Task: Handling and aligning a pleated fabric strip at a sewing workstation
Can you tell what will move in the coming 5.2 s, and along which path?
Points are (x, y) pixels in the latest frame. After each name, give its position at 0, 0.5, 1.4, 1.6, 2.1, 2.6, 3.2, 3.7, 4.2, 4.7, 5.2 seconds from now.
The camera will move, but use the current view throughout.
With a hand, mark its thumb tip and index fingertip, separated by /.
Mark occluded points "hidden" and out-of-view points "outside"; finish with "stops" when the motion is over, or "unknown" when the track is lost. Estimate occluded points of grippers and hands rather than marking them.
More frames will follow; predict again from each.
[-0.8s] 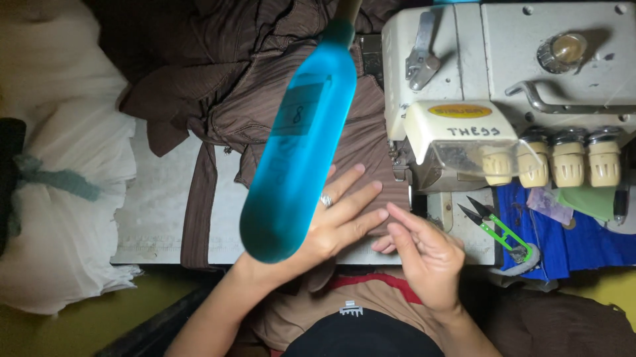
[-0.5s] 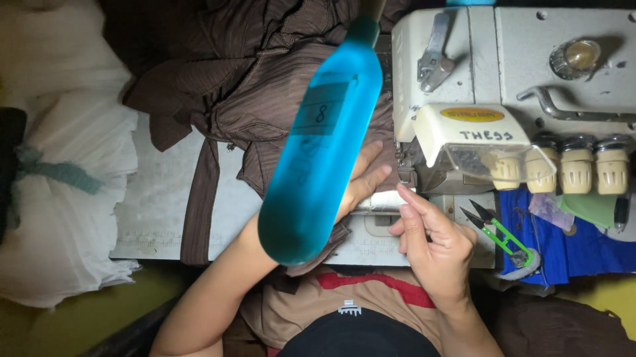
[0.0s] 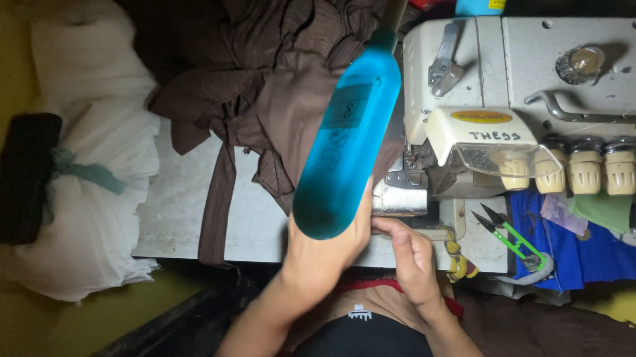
brown pleated fabric garment: (293, 134) (394, 215) (384, 208) (365, 202) (365, 204) (367, 201) (369, 198) (364, 207) (361, 197) (374, 200) (296, 145)
left hand: (369, 197)/(367, 194) (381, 227)/(394, 186) (390, 242)/(408, 210) (404, 298)/(420, 277) (438, 288)/(427, 284) (425, 291)/(453, 290) (433, 309)/(437, 266) (378, 255)/(354, 253) (340, 121)/(300, 96) (367, 185)/(360, 139) (371, 244)/(356, 209)
right hand: (396, 232)/(373, 230) (391, 261)/(386, 240) (381, 298)/(378, 288) (420, 303)/(421, 293) (438, 290)/(442, 283) (446, 289)/(434, 277) (429, 274)/(418, 263) (370, 274)/(365, 275) (371, 272)/(365, 276) (376, 276)/(369, 278) (371, 248)/(380, 247)

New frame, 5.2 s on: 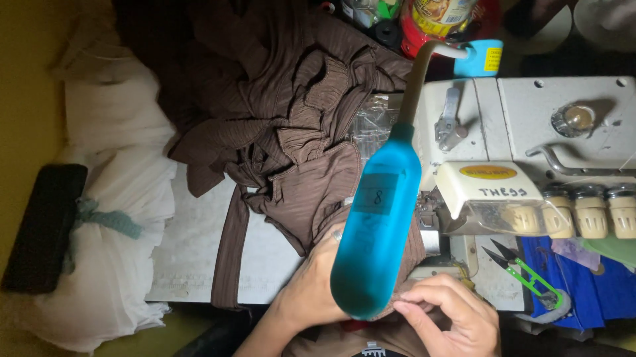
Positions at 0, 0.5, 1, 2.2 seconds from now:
left hand: (396, 297)/(379, 261) (354, 241)/(358, 253) (382, 247)/(376, 251) (424, 269)/(426, 250)
right hand: (394, 298)/(403, 297) (425, 230)/(426, 241) (424, 219)/(420, 223) (440, 256)/(452, 239)

